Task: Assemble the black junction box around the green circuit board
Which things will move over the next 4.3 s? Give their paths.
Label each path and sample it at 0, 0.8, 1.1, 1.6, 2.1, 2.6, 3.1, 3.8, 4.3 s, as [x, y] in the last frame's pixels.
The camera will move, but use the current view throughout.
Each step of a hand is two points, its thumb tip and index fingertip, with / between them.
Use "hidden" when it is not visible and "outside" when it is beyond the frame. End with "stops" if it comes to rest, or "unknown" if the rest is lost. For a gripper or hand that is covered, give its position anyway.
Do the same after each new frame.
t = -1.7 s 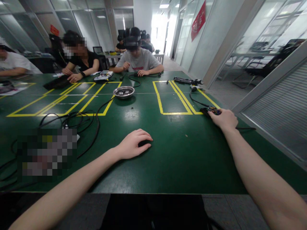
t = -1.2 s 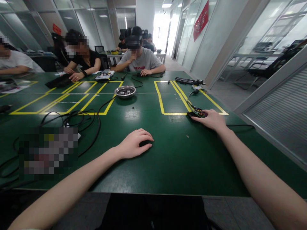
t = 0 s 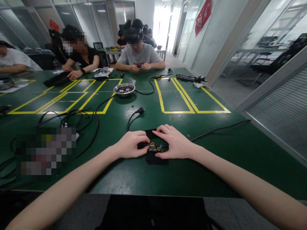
green circuit board with attached power cord: [155, 148] [154, 141] [153, 139] [153, 137] [153, 137] [152, 137] [153, 137] [153, 133] [152, 147]
black junction box base: [157, 160] [156, 154] [156, 153] [156, 151] [155, 151] stops
black junction box lid: [152, 134] [150, 130] [150, 129] [151, 127] stops
left hand: [147, 147]/[148, 146] [148, 145]/[147, 138] [148, 142]/[147, 137] [148, 140]/[146, 135] [148, 140]/[146, 135] [147, 140]/[146, 135] [147, 140]/[146, 135] [139, 134]/[140, 134] [138, 142]/[133, 145]
right hand: [156, 156]/[150, 134] [153, 150]/[152, 134] [153, 150]/[151, 133] [152, 148]/[152, 132] [158, 148]/[155, 132] [156, 144]/[154, 131] [155, 145]/[154, 132] [168, 134]/[166, 133] [166, 142]/[166, 144]

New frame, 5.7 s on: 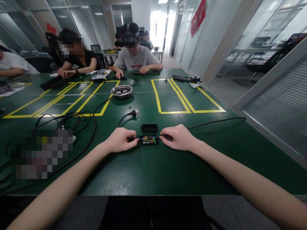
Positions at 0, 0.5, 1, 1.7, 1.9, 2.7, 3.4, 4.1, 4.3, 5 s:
left hand: [137, 140]/[132, 143] [138, 141]/[137, 142] [139, 139]/[141, 140] [140, 136]/[143, 135] [142, 142]/[145, 132] [142, 142]/[145, 131] [143, 141]/[146, 129] [142, 141]/[146, 130] [142, 141]/[145, 130] [142, 141]/[143, 132]
right hand: [161, 138]/[162, 139] [159, 137]/[161, 141] [159, 135]/[160, 139] [159, 133]/[154, 128] [159, 133]/[153, 130] [160, 132]/[155, 131] [160, 132]/[155, 131] [161, 131]/[155, 130] [161, 131]/[156, 131] [162, 129]/[159, 132]

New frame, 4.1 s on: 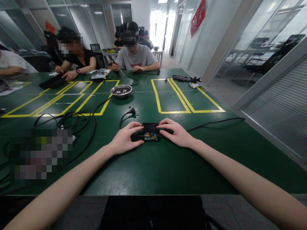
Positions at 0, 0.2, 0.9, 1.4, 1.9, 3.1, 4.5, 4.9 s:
black junction box lid: [151, 127] [151, 127] [151, 127] [151, 132] [151, 135] [152, 134] [153, 140] [153, 139]
left hand: [142, 141]/[146, 129] [142, 141]/[145, 129] [142, 141]/[143, 131] [141, 141]/[142, 133] [142, 140]/[144, 134] [144, 140]/[147, 133] [153, 146]/[149, 139] [151, 138]/[146, 145]
right hand: [160, 131]/[155, 130] [161, 131]/[155, 131] [162, 129]/[158, 131] [161, 135]/[161, 134] [161, 139]/[160, 135] [159, 143]/[154, 133] [153, 147]/[153, 139] [158, 146]/[151, 137]

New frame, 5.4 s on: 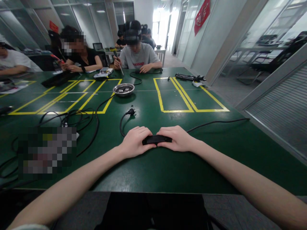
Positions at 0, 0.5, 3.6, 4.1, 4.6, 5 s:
green circuit board with attached power cord: hidden hidden hidden [220, 106] [191, 124] [159, 143]
black junction box base: [156, 142] [153, 140] [208, 113] [208, 112] [182, 134] [158, 154]
black junction box lid: [156, 138] [153, 136] [214, 107] [193, 117] [171, 127] [154, 134]
left hand: [157, 146]/[150, 140] [154, 142]/[151, 136] [151, 145]/[155, 141] stops
right hand: [157, 145]/[158, 141] [157, 140]/[155, 135] unknown

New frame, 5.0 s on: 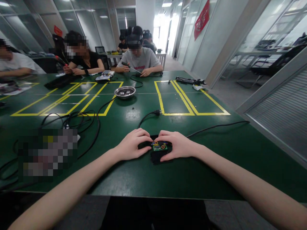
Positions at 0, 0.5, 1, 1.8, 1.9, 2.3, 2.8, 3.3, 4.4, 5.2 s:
green circuit board with attached power cord: [160, 146] [158, 145] [155, 139] [156, 137] [155, 139] [155, 138] [156, 137] [155, 136] [155, 134] [156, 139]
black junction box base: [159, 157] [160, 155] [157, 152] [158, 149] [158, 149] [159, 147] [160, 143] [158, 141] [160, 135] [160, 135]
black junction box lid: [155, 137] [155, 130] [154, 128] [153, 126] [153, 127] [153, 126] stops
left hand: [151, 148]/[153, 143] [149, 145]/[151, 144] [149, 142]/[150, 135] [150, 141]/[150, 135] [149, 141]/[150, 135] [148, 140]/[149, 135] [149, 139]/[150, 134] [149, 140]/[150, 134] [142, 135]/[141, 137] [143, 140]/[139, 142]
right hand: [161, 161]/[154, 144] [157, 153]/[154, 132] [154, 149]/[152, 130] [156, 147]/[156, 133] [156, 147]/[156, 132] [155, 148]/[154, 130] [163, 149]/[160, 131] [162, 156]/[159, 149] [169, 134]/[167, 136] [170, 139]/[168, 140]

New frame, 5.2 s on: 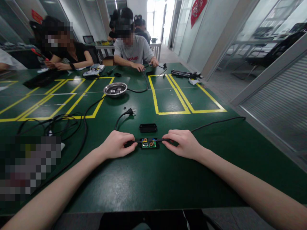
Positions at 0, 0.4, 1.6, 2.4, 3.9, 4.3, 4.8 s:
black junction box lid: [148, 128] [148, 128] [148, 128] [149, 129] [150, 130] [151, 132] [151, 137]
left hand: [135, 144]/[132, 146] [136, 143]/[136, 143] [138, 142]/[135, 146] [143, 145]/[144, 132] [142, 146]/[142, 121] [142, 145]/[144, 125] [142, 145]/[145, 135]
right hand: [164, 141]/[163, 142] [162, 141]/[160, 141] [162, 143]/[160, 146] [156, 140]/[152, 130] [161, 135]/[157, 134] [160, 135]/[157, 131] [160, 141]/[157, 140]

